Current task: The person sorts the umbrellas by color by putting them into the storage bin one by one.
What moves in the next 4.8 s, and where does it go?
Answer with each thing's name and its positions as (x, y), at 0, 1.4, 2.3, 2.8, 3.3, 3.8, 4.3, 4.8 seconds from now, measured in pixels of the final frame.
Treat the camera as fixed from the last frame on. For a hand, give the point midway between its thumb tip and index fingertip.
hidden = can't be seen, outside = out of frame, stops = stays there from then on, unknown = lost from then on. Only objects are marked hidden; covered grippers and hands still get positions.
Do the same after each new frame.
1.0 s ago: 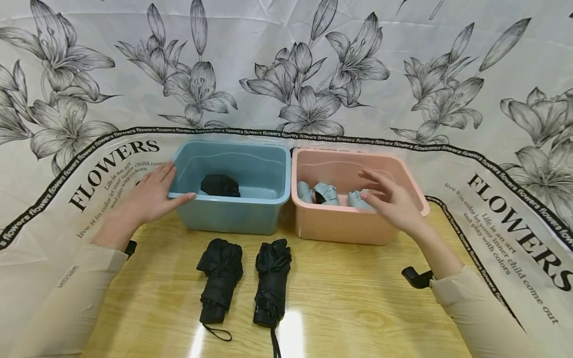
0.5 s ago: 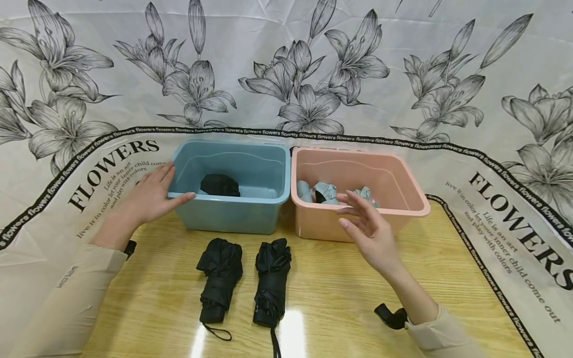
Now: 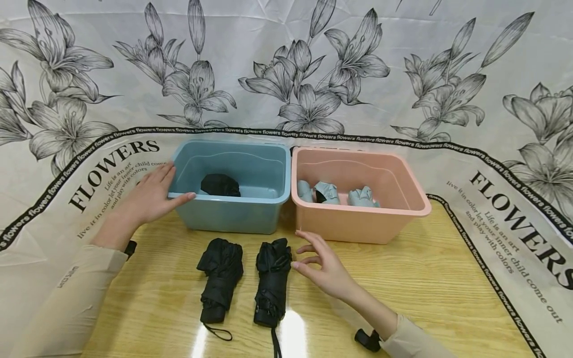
black folded umbrella: (272, 281) (263, 281) (267, 271) (275, 227) (279, 165) (257, 151) (249, 165) (238, 176)
right hand: (302, 246) (272, 260) (277, 254) (292, 213) (298, 154) (274, 140) (262, 157) (251, 175)

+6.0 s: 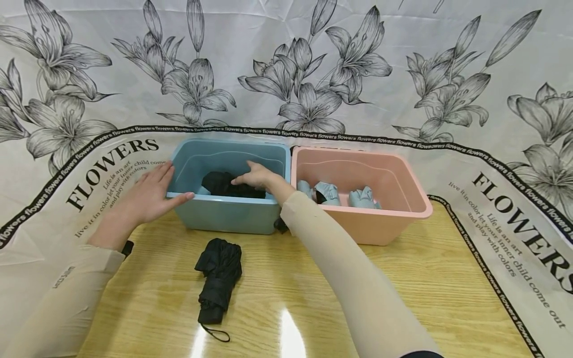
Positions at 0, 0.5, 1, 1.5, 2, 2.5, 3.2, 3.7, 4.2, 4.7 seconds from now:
black folded umbrella: (218, 279) (218, 279) (218, 279) (218, 279) (218, 280) (214, 281) (209, 284) (208, 285) (211, 273) (219, 232)
right hand: (249, 171) (245, 164) (255, 177) (247, 229) (233, 262) (223, 263) (218, 264) (218, 267) (225, 255) (239, 217)

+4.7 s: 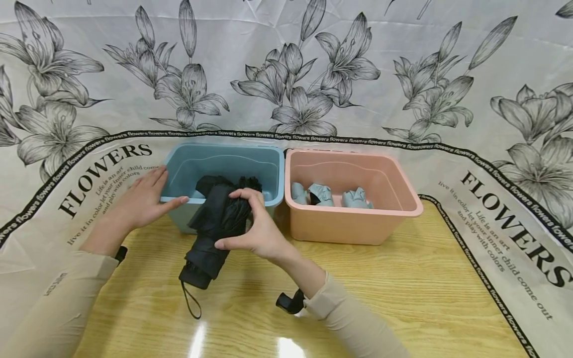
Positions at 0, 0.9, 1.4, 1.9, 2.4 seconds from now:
black folded umbrella: (214, 235) (221, 159) (220, 175) (220, 180) (219, 183)
right hand: (233, 219) (240, 145) (239, 169) (237, 179) (236, 181)

